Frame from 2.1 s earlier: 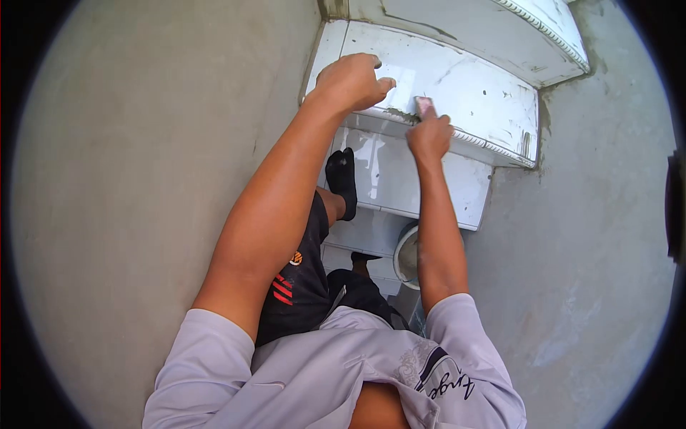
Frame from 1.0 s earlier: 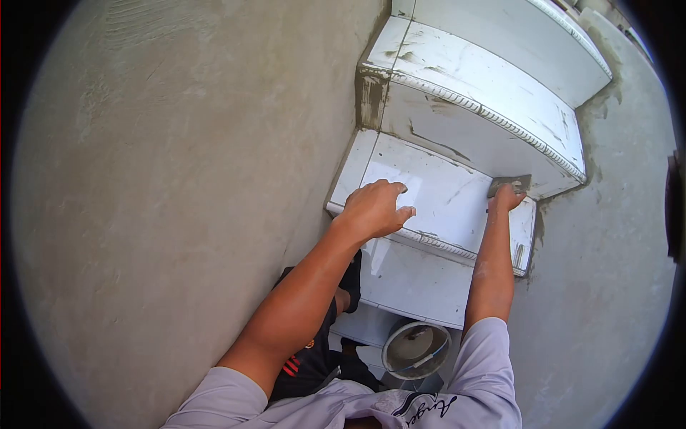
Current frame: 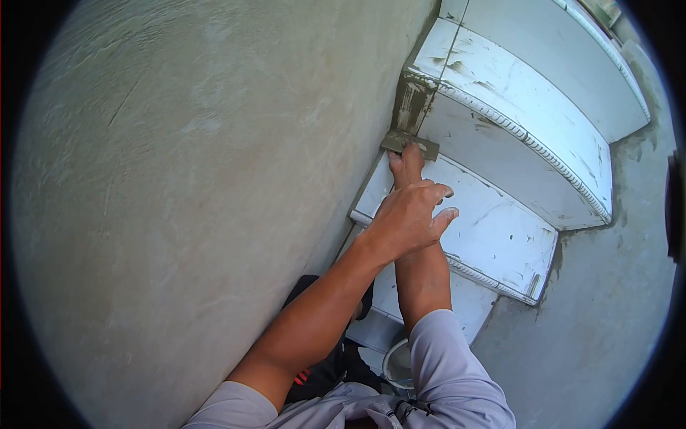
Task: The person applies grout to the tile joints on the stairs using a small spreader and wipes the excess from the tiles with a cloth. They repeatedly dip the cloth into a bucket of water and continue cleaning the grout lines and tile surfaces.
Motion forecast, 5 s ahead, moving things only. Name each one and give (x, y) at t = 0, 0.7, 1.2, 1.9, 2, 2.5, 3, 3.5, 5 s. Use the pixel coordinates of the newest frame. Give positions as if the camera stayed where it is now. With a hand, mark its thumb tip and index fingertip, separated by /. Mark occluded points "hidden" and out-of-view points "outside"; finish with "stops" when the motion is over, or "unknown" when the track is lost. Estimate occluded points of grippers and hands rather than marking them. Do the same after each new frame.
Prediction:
pink grout-covered rubber spreader: (409, 145) (431, 93) (419, 140) (430, 98) (423, 131) (415, 104) (412, 137) (465, 63) (445, 78)
left hand: (452, 214)/(444, 191) (464, 205)/(465, 171) (476, 217)/(480, 186) (471, 207)/(469, 181) (471, 204)/(469, 179) (472, 206)/(471, 181) (475, 213)/(475, 185) (473, 206)/(474, 181) (474, 209)/(478, 189)
right hand: (407, 141)/(410, 137) (428, 78)/(433, 75) (413, 134)/(417, 130) (432, 93)/(434, 86) (423, 121)/(425, 117) (422, 100)/(420, 97) (411, 131)/(415, 127) (471, 83)/(466, 55) (458, 79)/(447, 74)

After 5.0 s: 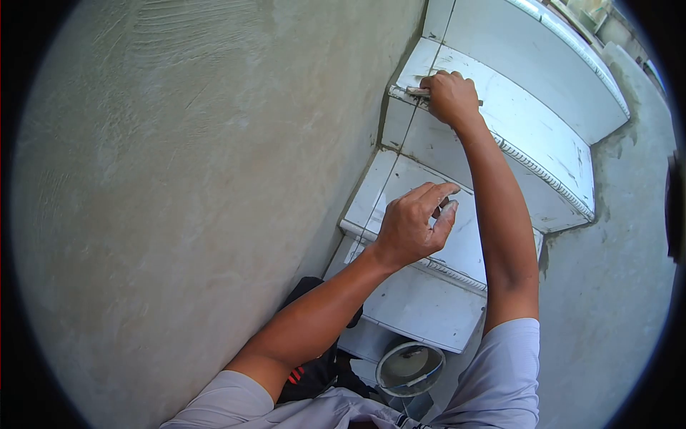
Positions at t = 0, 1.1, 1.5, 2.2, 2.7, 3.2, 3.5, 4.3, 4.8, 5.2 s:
pink grout-covered rubber spreader: (424, 93) (398, 151) (398, 144) (378, 161) (380, 164) (362, 217) (371, 214) (401, 169) (397, 162) (381, 184)
left hand: (451, 207)/(453, 189) (460, 225)/(463, 206) (467, 234)/(466, 212) (471, 236)/(471, 217) (488, 271)/(490, 256) (488, 288)/(495, 272) (489, 299)/(495, 281) (496, 275)/(503, 257) (487, 260)/(493, 242) (482, 248)/(486, 230)
right hand: (436, 94)/(427, 90) (418, 158)/(406, 149) (409, 156)/(402, 143) (386, 169)/(380, 162) (392, 169)/(381, 161) (375, 228)/(361, 216) (388, 225)/(373, 211) (415, 182)/(407, 169) (410, 176)/(398, 162) (399, 195)/(385, 183)

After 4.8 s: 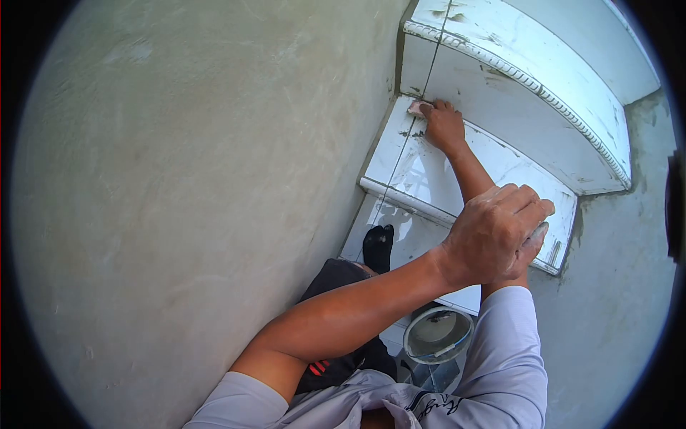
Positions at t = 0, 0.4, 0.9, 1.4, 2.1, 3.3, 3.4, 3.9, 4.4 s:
pink grout-covered rubber spreader: (419, 109) (403, 135) (410, 126) (401, 165) (387, 159) (427, 136) (437, 123) (563, 190) (486, 135)
left hand: (538, 233)/(546, 210) (532, 218)/(538, 195) (532, 219)/(536, 199) (530, 217)/(534, 198) (536, 236)/(540, 220) (537, 264)/(546, 249) (538, 265)/(548, 248) (529, 254)/(536, 238) (531, 233)/(540, 215)
right hand: (435, 125)/(420, 110) (425, 147)/(407, 134) (432, 137)/(412, 124) (423, 165)/(404, 162) (407, 164)/(389, 159) (444, 155)/(428, 134) (445, 140)/(436, 123) (555, 202)/(563, 192) (487, 148)/(489, 142)

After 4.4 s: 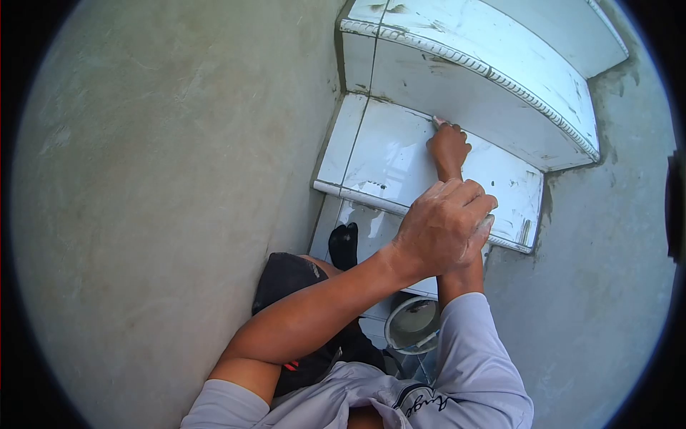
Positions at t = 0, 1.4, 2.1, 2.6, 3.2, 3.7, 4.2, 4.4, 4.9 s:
pink grout-covered rubber spreader: (438, 123) hidden (429, 333) (435, 340) (443, 349) (519, 183) (525, 181) (495, 161) (383, 112)
left hand: (485, 221)/(492, 202) (472, 276)/(475, 256) (418, 222)/(418, 190) (423, 229)/(410, 193) (416, 179)/(407, 149) (419, 176)/(413, 145) unknown
right hand: (440, 136)/(442, 130) (421, 257)/(424, 244) (424, 336)/(428, 331) (394, 318)/(396, 314) (447, 356)/(449, 342) (531, 178)/(525, 174) (533, 174)/(531, 171) (504, 153)/(502, 152) (393, 107)/(389, 101)

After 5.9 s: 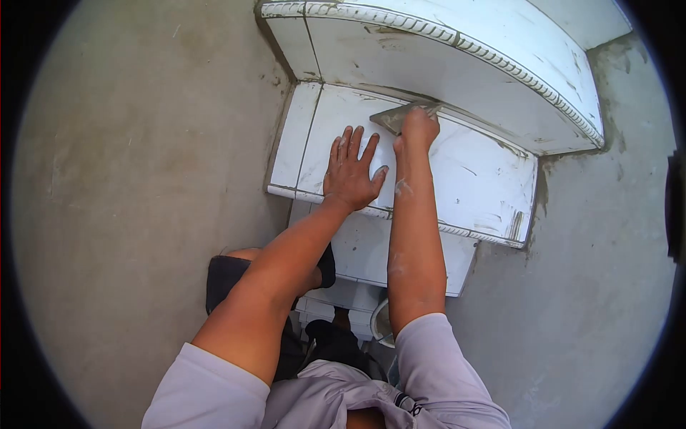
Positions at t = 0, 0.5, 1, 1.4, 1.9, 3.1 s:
pink grout-covered rubber spreader: (401, 116) (339, 111) (332, 107) (359, 123) (328, 98) (311, 95)
right hand: (413, 110)/(419, 99) (345, 101)/(357, 93) (334, 98)/(338, 95) (369, 108)/(358, 103) (342, 116)/(331, 101) (325, 108)/(315, 97)

